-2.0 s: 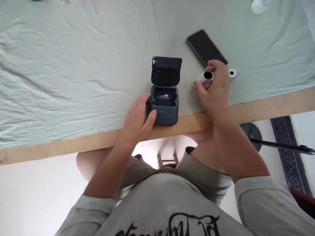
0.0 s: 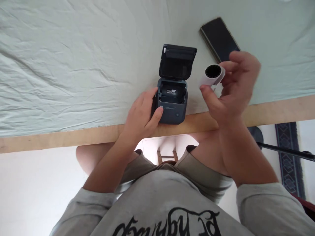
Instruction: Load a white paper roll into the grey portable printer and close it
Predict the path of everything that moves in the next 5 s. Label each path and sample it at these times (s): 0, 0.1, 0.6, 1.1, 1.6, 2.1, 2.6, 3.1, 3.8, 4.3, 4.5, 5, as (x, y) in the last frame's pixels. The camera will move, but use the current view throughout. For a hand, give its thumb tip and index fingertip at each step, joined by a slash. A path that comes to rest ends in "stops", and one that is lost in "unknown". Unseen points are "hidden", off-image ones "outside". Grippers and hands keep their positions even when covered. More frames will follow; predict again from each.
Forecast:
white paper roll with wide black core: (213, 77) (207, 79) (175, 84) (166, 108) (165, 108) (174, 85) (173, 92) (170, 99) (172, 102) (172, 109) stops
left hand: (163, 107)/(159, 90) (163, 108)/(160, 89) (163, 109)/(160, 90) (164, 117)/(159, 101) (159, 116)/(162, 108) (164, 108)/(161, 92) (163, 108)/(161, 92) (164, 106)/(161, 93) (168, 112)/(162, 90) (167, 112)/(164, 87) (170, 115)/(168, 92) (171, 116)/(167, 92)
right hand: (198, 89)/(216, 59) (197, 91)/(209, 69) (174, 83)/(174, 85) (165, 116)/(170, 115) (167, 112)/(167, 111) (176, 89)/(178, 89) (178, 95)/(179, 97) (174, 115)/(175, 119) (198, 83)/(207, 54) (176, 95)/(176, 82) (174, 97)/(176, 82) (175, 99)/(173, 83)

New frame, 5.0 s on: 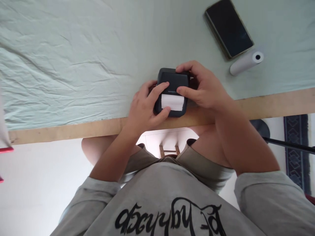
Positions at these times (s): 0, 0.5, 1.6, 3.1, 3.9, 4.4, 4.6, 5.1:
white paper roll with wide black core: (173, 102) (173, 102) (173, 102) (173, 102) (173, 90) (237, 59) (218, 66) (205, 68)
left hand: (171, 109)/(167, 84) (171, 119)/(162, 80) (174, 116)/(158, 78) (162, 105)/(157, 85) (162, 103)/(158, 85) (159, 103)/(159, 85) (160, 103)/(158, 85) (161, 104)/(157, 85)
right hand: (176, 91)/(174, 74) (191, 79)/(187, 73) (186, 87)/(176, 71) (179, 78)/(187, 53) (174, 92)/(168, 82) (229, 58)/(223, 48) (204, 70)/(214, 66) (193, 75)/(199, 64)

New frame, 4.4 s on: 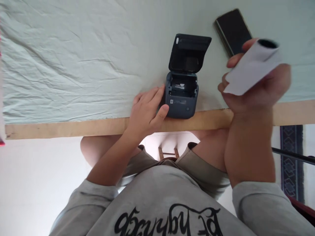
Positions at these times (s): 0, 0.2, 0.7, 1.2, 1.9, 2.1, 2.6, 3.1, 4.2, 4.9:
white paper roll with wide black core: (252, 66) (229, 71) (214, 72) stops
white paper roll with narrow core: (259, 68) (259, 68) (259, 68) (259, 68) (238, 75) (235, 76) (233, 77) (234, 74) (256, 59) (184, 79)
right hand: (245, 64)/(238, 54) (214, 74)/(223, 71) (201, 79)/(208, 68) (220, 79)/(226, 61) (235, 86)/(236, 69) (223, 87)/(229, 70) (223, 86)/(231, 70) (224, 87)/(246, 51) (235, 70)/(276, 31) (187, 85)/(179, 77)

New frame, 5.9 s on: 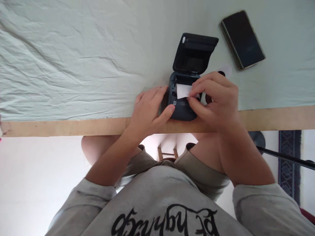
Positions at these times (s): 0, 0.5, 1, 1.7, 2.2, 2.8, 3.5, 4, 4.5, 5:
white paper roll with narrow core: (185, 90) (184, 94) (186, 97) (185, 104) stops
left hand: (173, 104)/(170, 90) (178, 98)/(172, 86) (179, 101)/(172, 85) (180, 101)/(172, 85) (185, 108)/(179, 87) (181, 110)/(179, 88) stops
right hand: (192, 96)/(190, 100) (186, 110)/(188, 116) (203, 86)/(205, 71) (204, 83)/(214, 104) (191, 89)/(206, 108) (186, 94)/(202, 109) (196, 84)/(203, 109) (208, 104)/(213, 105) (204, 106)/(211, 105) (201, 103)/(210, 106)

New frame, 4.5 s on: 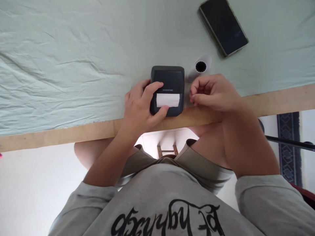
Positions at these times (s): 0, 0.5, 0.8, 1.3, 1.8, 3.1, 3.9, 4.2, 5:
left hand: (166, 107)/(163, 85) (166, 107)/(162, 85) (166, 107)/(162, 85) (166, 108)/(162, 85) (166, 107)/(162, 85) (166, 107)/(162, 86) (166, 107)/(162, 86) (165, 107)/(163, 85) (167, 110)/(156, 80)
right hand: (190, 101)/(194, 99) (184, 97)/(194, 100) (189, 100)/(193, 98) (183, 90)/(197, 101) (189, 88)/(195, 97) (180, 97)/(195, 101) (180, 103)/(193, 98) (185, 101)/(190, 99) (178, 97)/(194, 102)

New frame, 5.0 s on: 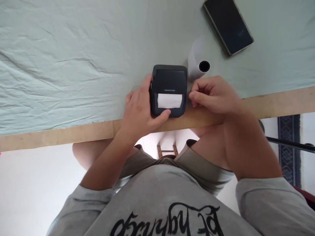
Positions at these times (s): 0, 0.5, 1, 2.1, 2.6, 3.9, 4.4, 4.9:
white paper roll with narrow core: (170, 101) (170, 101) (170, 101) (170, 101) (168, 88) (253, 49) (230, 61) (231, 63)
left hand: (168, 111)/(158, 79) (170, 120)/(157, 84) (168, 115)/(155, 84) (161, 108)/(153, 83) (160, 108)/(152, 84) (160, 107)/(152, 84) (160, 107)/(154, 84) (160, 108)/(152, 86)
right hand: (180, 97)/(196, 103) (176, 106)/(192, 100) (172, 101)/(191, 100) (178, 74)/(172, 75) (175, 85)/(169, 79) (229, 55)/(243, 55) (215, 76)/(229, 50) (221, 70)/(243, 42)

